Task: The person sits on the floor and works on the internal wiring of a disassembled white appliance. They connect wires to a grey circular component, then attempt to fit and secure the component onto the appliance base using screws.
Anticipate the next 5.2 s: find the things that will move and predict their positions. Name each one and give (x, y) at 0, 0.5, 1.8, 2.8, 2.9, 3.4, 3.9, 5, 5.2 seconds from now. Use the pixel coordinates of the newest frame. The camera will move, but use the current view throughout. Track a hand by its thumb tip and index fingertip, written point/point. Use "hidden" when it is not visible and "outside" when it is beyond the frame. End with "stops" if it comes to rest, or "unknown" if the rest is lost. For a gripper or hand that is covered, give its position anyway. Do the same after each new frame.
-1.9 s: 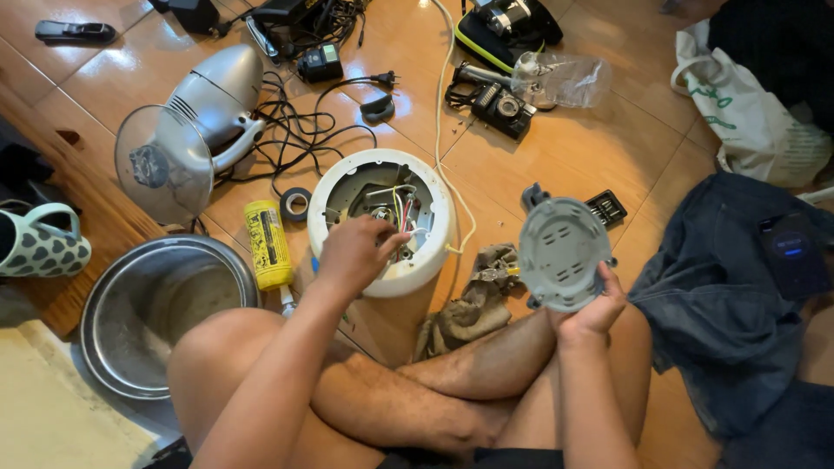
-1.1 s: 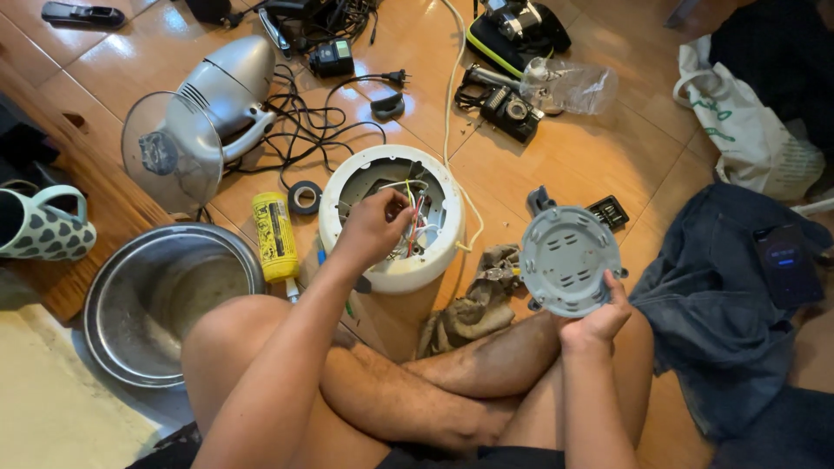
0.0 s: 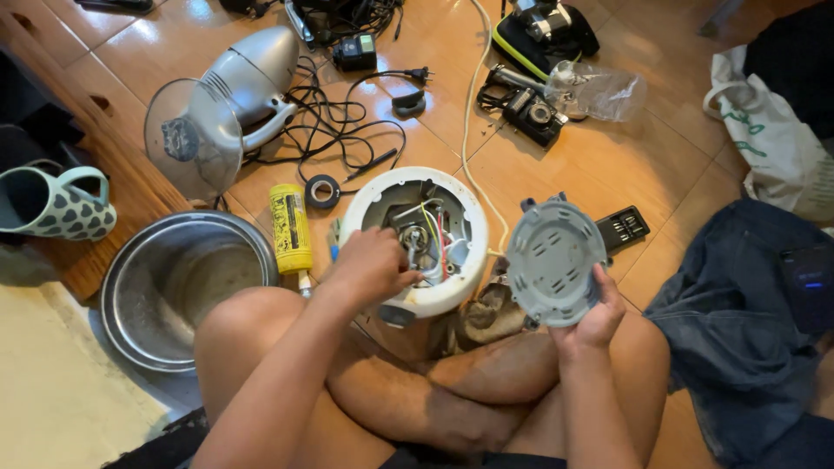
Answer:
grey round plastic cover: (556, 262) (540, 283) (519, 279) (545, 362) (541, 374) (522, 410) (520, 390) stops
white rice cooker body with wiring: (414, 242) (418, 246) (410, 245) (425, 250) (425, 250) (424, 244) (425, 228) (424, 221) (420, 219)
left hand: (418, 269)/(401, 272) (420, 211)/(425, 208) (440, 279)/(445, 274) (462, 331)/(469, 327) (460, 330)/(466, 326) (439, 289)/(433, 292) (436, 300)/(428, 302) (453, 267)/(451, 267) (448, 261)/(445, 259)
right hand: (597, 265)/(592, 247) (570, 283)/(557, 271) (555, 282)/(548, 267) (581, 334)/(580, 314) (569, 343)/(572, 314) (527, 358)/(526, 329) (524, 232)/(530, 225) (540, 189)/(537, 186) (553, 155)/(547, 151)

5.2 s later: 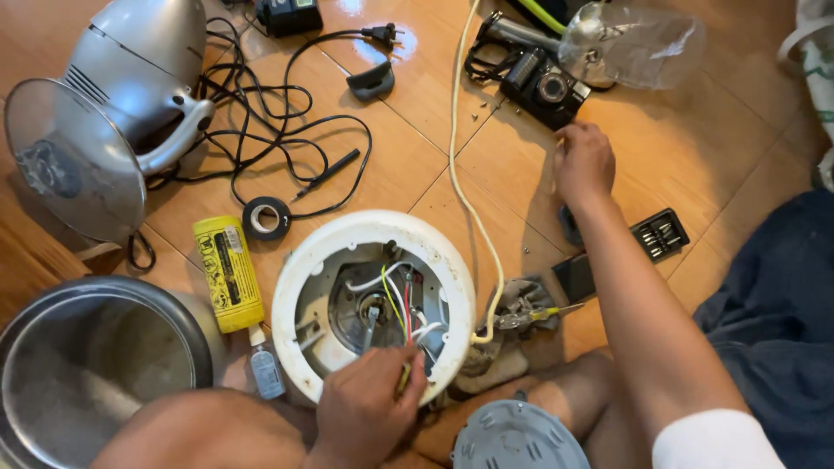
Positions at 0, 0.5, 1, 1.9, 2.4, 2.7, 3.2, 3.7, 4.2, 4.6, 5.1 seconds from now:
white rice cooker body with wiring: (374, 309) (362, 296) (358, 311) (368, 314) (367, 342) (360, 353) (362, 346) stops
small metal screw: hidden hidden (598, 266) (580, 355) (463, 402) (427, 405) (434, 392) (430, 387) (433, 376) (438, 372) (449, 373)
left hand: (418, 358)/(414, 354) (406, 347)/(393, 355) (419, 398)/(387, 382) (447, 388)/(415, 361) (421, 416)/(415, 376) (401, 425)/(403, 407) (423, 397)/(434, 367) (424, 388)/(434, 369) (431, 392)/(437, 368) (436, 381)/(439, 358) (444, 392)/(446, 373)
right hand: (564, 147)/(556, 140) (534, 184)/(530, 180) (606, 264)/(607, 254) (589, 370)/(593, 352) (466, 416)/(471, 396) (432, 417)/(438, 400) (435, 403)/(441, 387) (430, 399)/(436, 385) (436, 385)/(442, 373) (439, 385)/(445, 372) (447, 380)/(452, 371)

